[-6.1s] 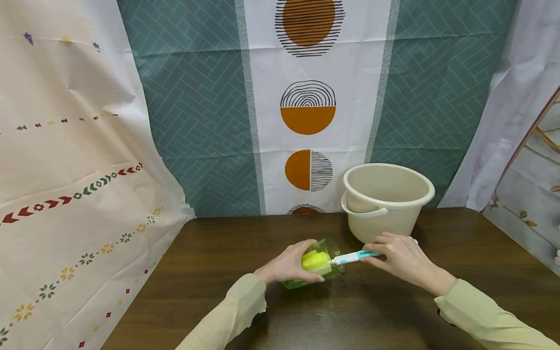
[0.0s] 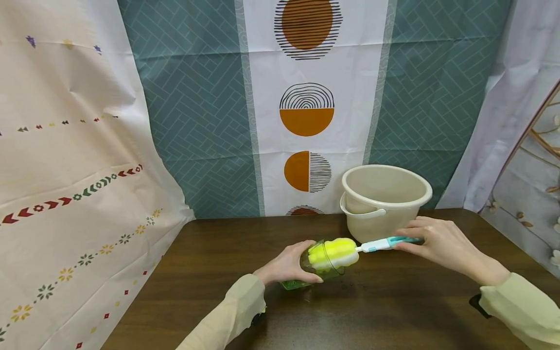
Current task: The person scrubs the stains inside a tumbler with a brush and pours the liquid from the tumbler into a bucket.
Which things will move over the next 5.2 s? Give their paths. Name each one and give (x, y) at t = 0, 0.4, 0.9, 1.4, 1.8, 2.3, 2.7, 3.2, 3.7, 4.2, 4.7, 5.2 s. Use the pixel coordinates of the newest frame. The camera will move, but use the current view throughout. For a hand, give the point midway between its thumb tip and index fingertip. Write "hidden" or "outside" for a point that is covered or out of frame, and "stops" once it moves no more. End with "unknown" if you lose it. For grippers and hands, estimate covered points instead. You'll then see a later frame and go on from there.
yellow sponge brush with white and teal handle: (367, 247) (369, 245) (375, 247) (378, 251) (375, 248) (371, 248) (369, 248) (367, 250) (366, 251) (361, 253) (355, 254) (347, 257)
right hand: (393, 244) (395, 241) (401, 243) (404, 246) (403, 244) (399, 243) (396, 243) (392, 246) (391, 247) (384, 248) (377, 250) (368, 253)

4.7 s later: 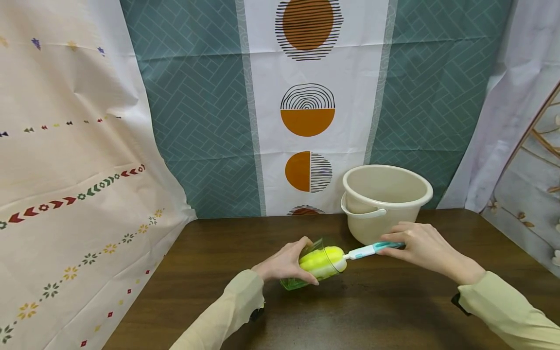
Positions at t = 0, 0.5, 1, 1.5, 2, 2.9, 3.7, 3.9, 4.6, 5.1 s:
yellow sponge brush with white and teal handle: (355, 254) (347, 257) (342, 257) (339, 260) (342, 260) (351, 253) (354, 257) (355, 256) (358, 248) (363, 248)
right hand: (377, 249) (368, 252) (361, 253) (354, 258) (360, 259) (374, 249) (376, 253) (377, 252) (383, 245) (386, 245)

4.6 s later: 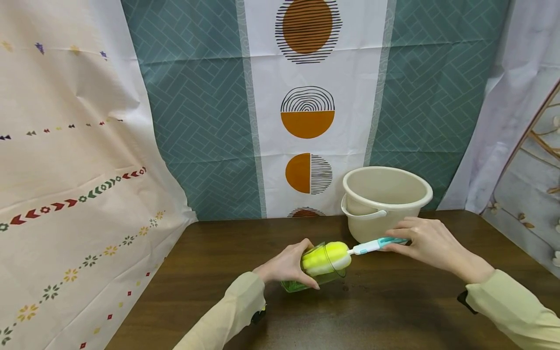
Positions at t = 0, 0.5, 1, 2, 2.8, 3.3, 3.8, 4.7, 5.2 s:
yellow sponge brush with white and teal handle: (359, 249) (364, 249) (366, 253) (371, 244) (379, 251) (375, 249) (367, 249) (357, 252) (353, 251)
right hand: (384, 246) (386, 246) (389, 248) (397, 239) (405, 246) (402, 244) (393, 244) (380, 247) (375, 247)

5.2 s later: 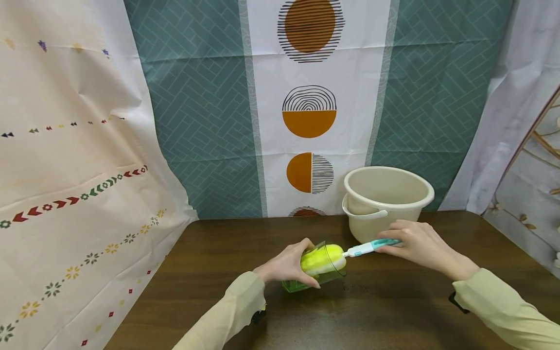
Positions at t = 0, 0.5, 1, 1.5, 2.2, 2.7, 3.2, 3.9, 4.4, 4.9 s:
yellow sponge brush with white and teal handle: (354, 251) (355, 253) (355, 257) (349, 258) (342, 257) (341, 259) (343, 262) (347, 258) (350, 261) (358, 251)
right hand: (376, 247) (376, 248) (376, 253) (369, 254) (359, 254) (356, 258) (360, 259) (366, 254) (371, 256) (380, 247)

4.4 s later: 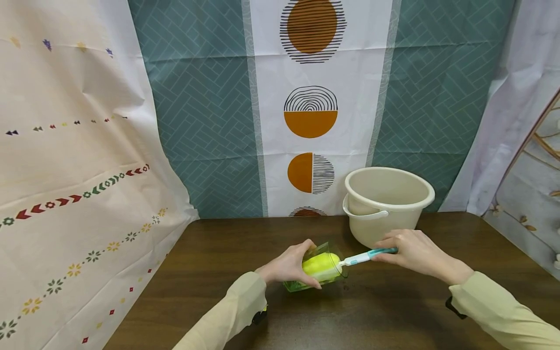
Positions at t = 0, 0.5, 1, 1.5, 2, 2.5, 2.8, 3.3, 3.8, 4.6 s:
yellow sponge brush with white and teal handle: (351, 261) (358, 251) (363, 254) (366, 255) (367, 247) (373, 250) (375, 253) (377, 247) (378, 244) (384, 252)
right hand: (372, 255) (380, 247) (386, 250) (390, 250) (392, 242) (396, 244) (399, 247) (403, 242) (404, 240) (411, 248)

